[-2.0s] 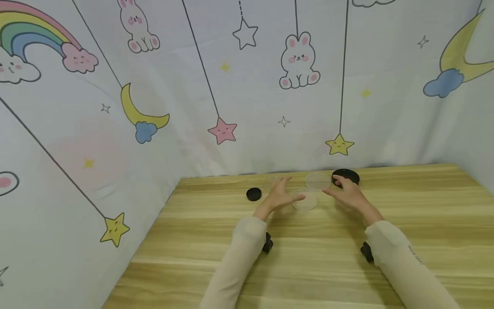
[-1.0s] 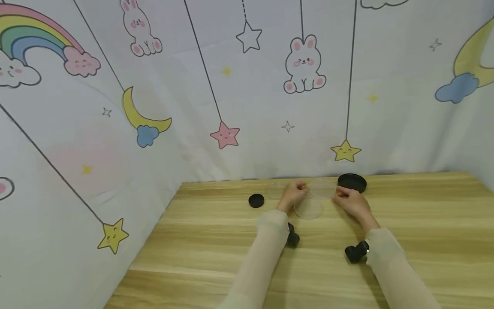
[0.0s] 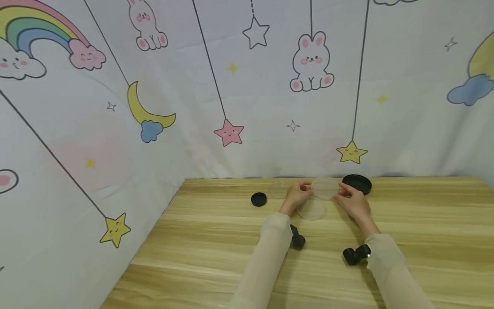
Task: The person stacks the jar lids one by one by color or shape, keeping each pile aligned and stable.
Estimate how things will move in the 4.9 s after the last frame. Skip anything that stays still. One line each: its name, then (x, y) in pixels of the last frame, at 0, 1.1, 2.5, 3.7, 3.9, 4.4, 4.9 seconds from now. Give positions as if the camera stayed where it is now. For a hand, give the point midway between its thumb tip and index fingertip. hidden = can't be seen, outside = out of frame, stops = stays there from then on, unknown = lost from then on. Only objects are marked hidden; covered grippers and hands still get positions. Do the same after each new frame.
larger translucent lid: (325, 187) (315, 188) (311, 205) stops
left hand: (307, 187) (297, 186) (295, 204) (294, 202) (293, 199) (272, 183) (266, 184)
right hand: (330, 187) (322, 187) (315, 203) (317, 201) (319, 195) (296, 176) (285, 180)

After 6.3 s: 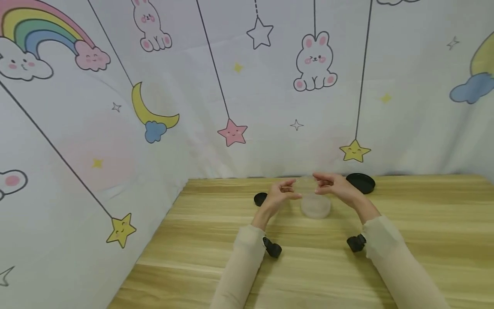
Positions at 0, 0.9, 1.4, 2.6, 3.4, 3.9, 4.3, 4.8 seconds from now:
smaller clear lid: (306, 185) (315, 200) (315, 202) (311, 202) stops
left hand: (293, 186) (305, 198) (305, 200) (301, 201) (348, 184) stops
right hand: (307, 181) (318, 197) (318, 199) (314, 197) (366, 173) (370, 180) (366, 183) (364, 188)

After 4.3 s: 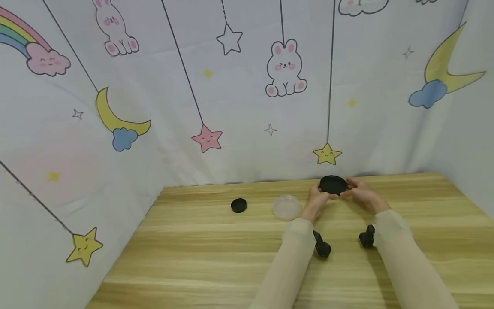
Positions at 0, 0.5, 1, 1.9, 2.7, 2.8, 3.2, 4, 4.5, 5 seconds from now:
large black lid: (333, 185) (333, 189) (334, 203) (329, 220) stops
left hand: (326, 188) (323, 189) (321, 204) (317, 223) (311, 220) (303, 214) (239, 190) (227, 200) (229, 204) (233, 202)
right hand: (339, 184) (337, 189) (335, 201) (331, 218) (334, 202) (329, 195) (270, 189) (247, 201) (242, 202) (239, 201)

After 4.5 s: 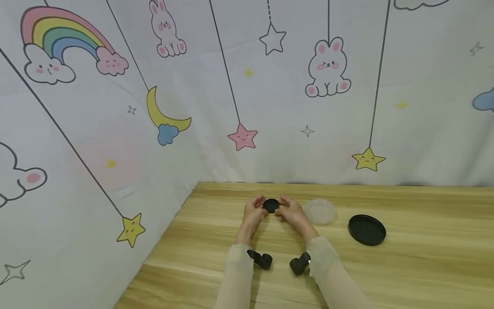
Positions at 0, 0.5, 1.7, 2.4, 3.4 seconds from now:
small black lid: (271, 205) (274, 206) (329, 190) (367, 217) (368, 224)
left hand: (261, 203) (265, 202) (320, 191) (357, 216) (356, 223)
right hand: (273, 202) (271, 201) (326, 188) (361, 214) (361, 223)

